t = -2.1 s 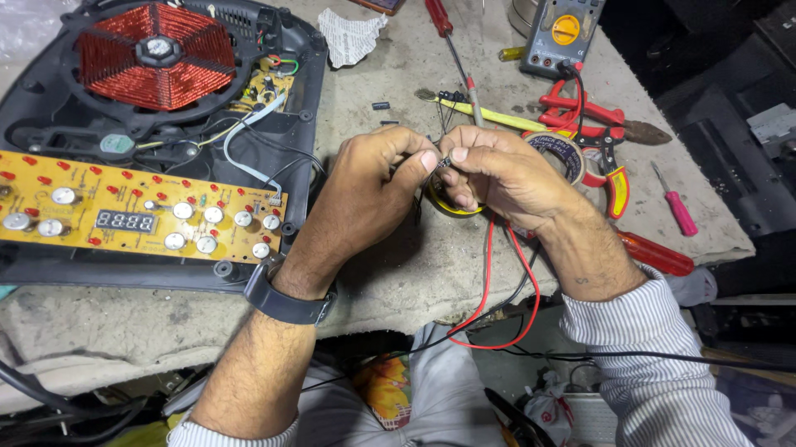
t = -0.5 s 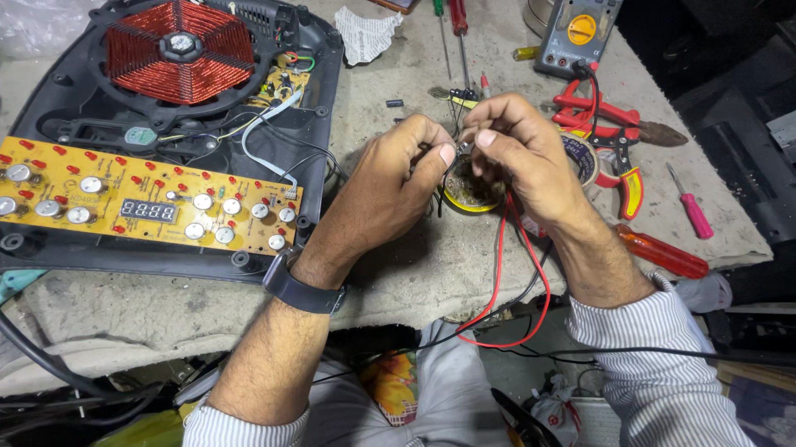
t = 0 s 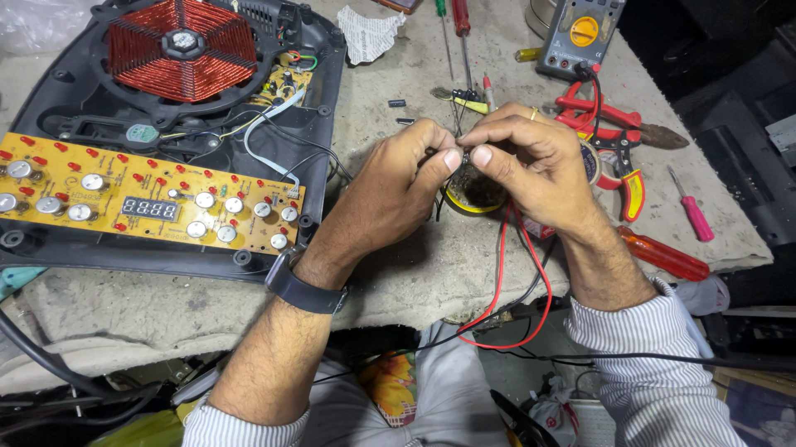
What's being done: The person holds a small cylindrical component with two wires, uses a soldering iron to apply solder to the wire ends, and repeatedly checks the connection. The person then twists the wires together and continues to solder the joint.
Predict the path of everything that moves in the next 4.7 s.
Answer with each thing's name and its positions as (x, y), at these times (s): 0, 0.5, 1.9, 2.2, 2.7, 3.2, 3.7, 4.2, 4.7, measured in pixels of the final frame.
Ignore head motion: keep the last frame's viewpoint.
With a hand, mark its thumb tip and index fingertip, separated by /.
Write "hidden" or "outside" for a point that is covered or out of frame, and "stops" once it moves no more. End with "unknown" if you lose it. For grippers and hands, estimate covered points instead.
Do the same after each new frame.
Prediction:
small component with black wires: (465, 155) (464, 157) (464, 151) (464, 149) (468, 152) (480, 163) (488, 175) (478, 166) (478, 169)
soldering iron with pale blue handle: (692, 325) (692, 325) (692, 325) (692, 325) (692, 325) (692, 325) (780, 376) (698, 188) (598, 144)
left hand: (454, 155)/(446, 152) (455, 158)/(446, 159) (455, 150)/(458, 149) (456, 150)/(455, 149) (459, 155)/(457, 154) (471, 165)/(465, 159) (479, 181)/(474, 171) (465, 170)/(460, 159) (470, 178)/(461, 165)
right hand: (476, 156)/(467, 142) (475, 166)/(472, 150) (473, 154)/(472, 142) (473, 152)/(474, 141) (577, 167)/(604, 150) (711, 341)/(651, 327) outside/(790, 378) (743, 173)/(728, 182) (641, 116)/(643, 141)

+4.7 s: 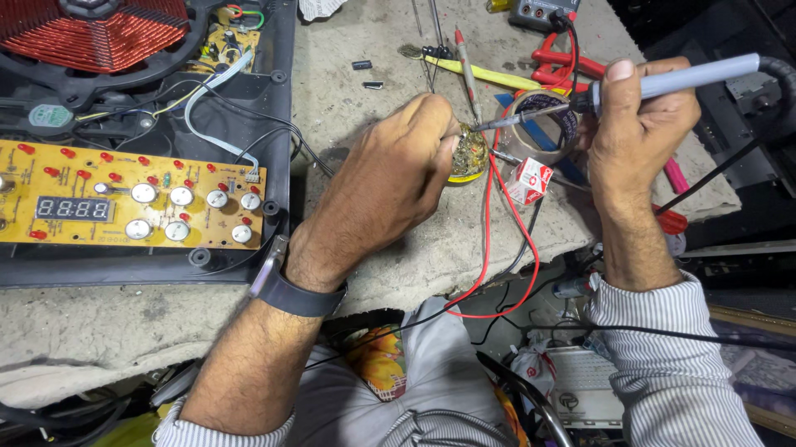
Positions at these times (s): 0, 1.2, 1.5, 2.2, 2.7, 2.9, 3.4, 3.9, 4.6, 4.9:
small component with black wires: (460, 134) (464, 146) (464, 146) (465, 145) (468, 145) (469, 147) (474, 155) (484, 165) (469, 161) (468, 144)
soldering iron with pale blue handle: (603, 96) (671, 136) (658, 138) (653, 236) (745, 251) (778, 273) outside (751, 335) (723, 279) (667, 259)
left hand: (452, 145)/(441, 131) (460, 152)/(445, 142) (459, 153)/(447, 138) (458, 152)/(451, 139) (460, 151)/(452, 140) (458, 151)/(453, 140) (459, 161)/(459, 147) (462, 177)/(478, 156) (458, 156)/(459, 150) (457, 146)/(454, 144)
right hand: (623, 67)/(623, 94) (710, 120)/(708, 115) (706, 109)/(704, 111) (630, 244)/(672, 218) (733, 268)/(757, 237) (749, 304)/(747, 264) outside/(776, 324) (765, 336)/(730, 324) (727, 273)/(702, 272) (625, 261)/(601, 271)

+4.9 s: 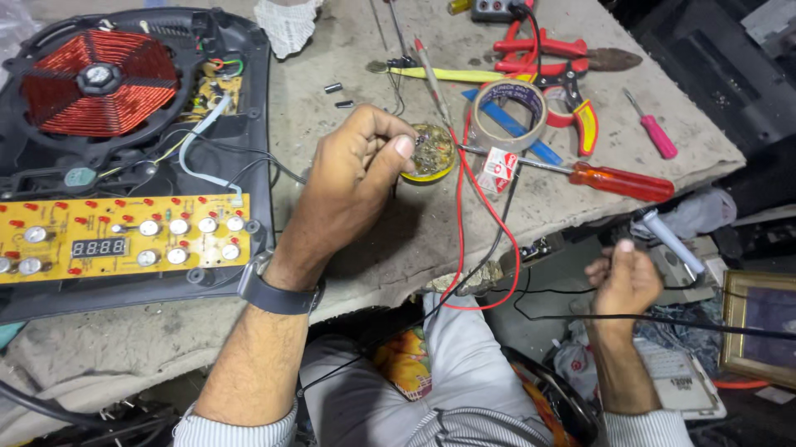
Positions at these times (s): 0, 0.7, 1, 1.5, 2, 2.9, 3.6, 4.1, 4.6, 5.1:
small component with black wires: (419, 139) (408, 123) (411, 122) (420, 121) (408, 116) (412, 110) (408, 121) (399, 113) (401, 141) (408, 141)
left hand: (407, 143)/(408, 141) (390, 121)/(404, 122) (394, 129)/(406, 130) (396, 132)/(393, 124) (380, 121)/(381, 120) (385, 121)/(382, 117) (394, 128)/(397, 122) (381, 122)/(382, 114) (374, 123)/(387, 107) (390, 147)/(389, 104)
right hand: (630, 231)/(609, 244) (416, 126)/(417, 109) (424, 123)/(422, 107) (437, 124)/(431, 81) (431, 134)/(425, 85) (438, 118)/(439, 87) (434, 130)/(437, 99) (426, 138)/(435, 101) (424, 145)/(420, 139) (424, 150)/(430, 143)

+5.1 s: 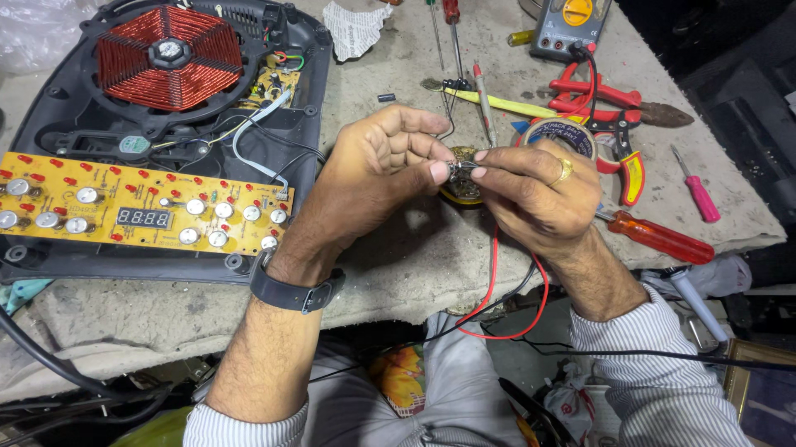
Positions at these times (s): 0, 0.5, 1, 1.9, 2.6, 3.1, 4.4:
small component with black wires: (460, 166) (458, 167) (461, 155) (459, 155) (463, 153) (450, 147) (445, 146)
left hand: (442, 170)/(447, 128) (440, 163)/(454, 133) (460, 173)/(454, 132) (444, 146)/(447, 156) (447, 157)/(466, 146) (443, 155)/(448, 137) (432, 147)/(445, 151)
right hand: (473, 177)/(484, 173) (476, 169)/(486, 167) (483, 160)/(493, 158) (489, 158)/(512, 142) (487, 154)/(511, 134) (489, 162)/(519, 121) (520, 135)/(540, 84)

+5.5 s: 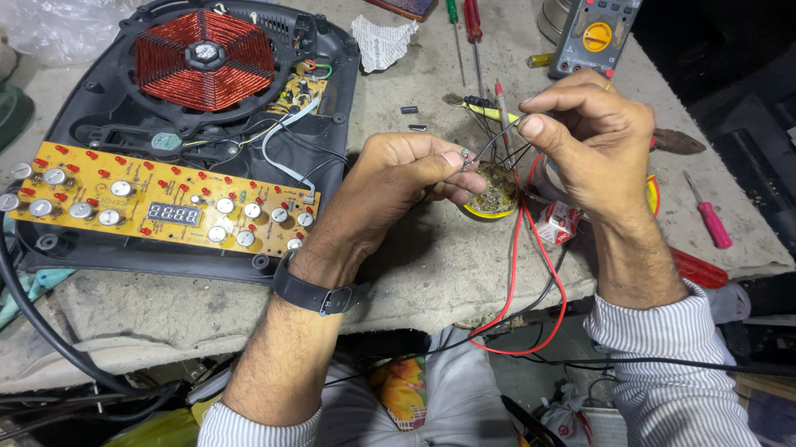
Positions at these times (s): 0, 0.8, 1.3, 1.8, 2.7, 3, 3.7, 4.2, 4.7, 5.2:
small component with black wires: (468, 156) (469, 155) (467, 163) (470, 165) (471, 166) (472, 165) (474, 168) (476, 172) (479, 167) (476, 164)
left hand: (455, 154)/(471, 164) (456, 154)/(472, 165) (451, 155)/(472, 160) (455, 155)/(455, 127) (456, 154)/(455, 123) (454, 155)/(453, 122) (458, 156)/(452, 121) (463, 160)/(454, 127) (464, 169)/(470, 156) (462, 165)/(465, 155)
right hand: (523, 125)/(532, 114) (520, 154)/(523, 115) (502, 154)/(508, 128) (482, 172)/(482, 153) (482, 174)/(481, 153) (482, 170)/(483, 141) (495, 165)/(490, 125) (491, 162)/(495, 119) (497, 156)/(506, 117) (500, 163)/(502, 128)

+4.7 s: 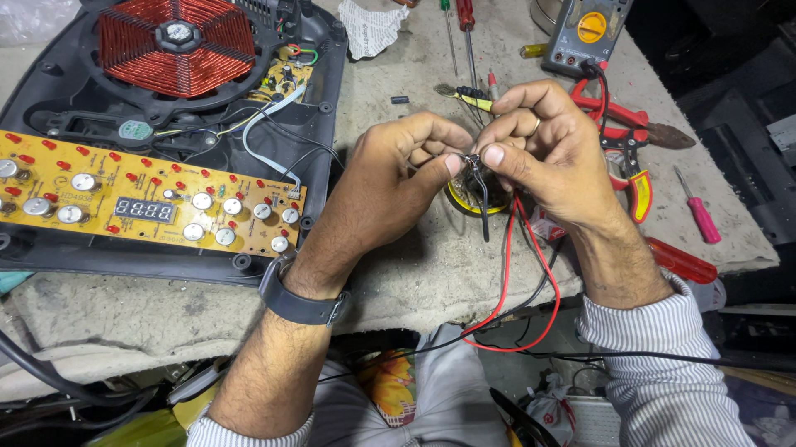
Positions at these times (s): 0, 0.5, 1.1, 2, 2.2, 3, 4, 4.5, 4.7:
small component with black wires: (473, 160) (469, 157) (470, 154) (485, 146) stops
left hand: (458, 162)/(463, 148) (455, 158)/(458, 147) (453, 157)/(457, 147) (471, 166)/(471, 157) (475, 171)/(474, 160) (465, 168)/(472, 155) (465, 155)/(470, 142) stops
right hand: (491, 149)/(501, 107) (494, 156)/(496, 119) (491, 155)/(494, 119) (504, 142)/(521, 112) (507, 140)/(523, 111) (507, 142)/(522, 106) (509, 127)/(510, 110) stops

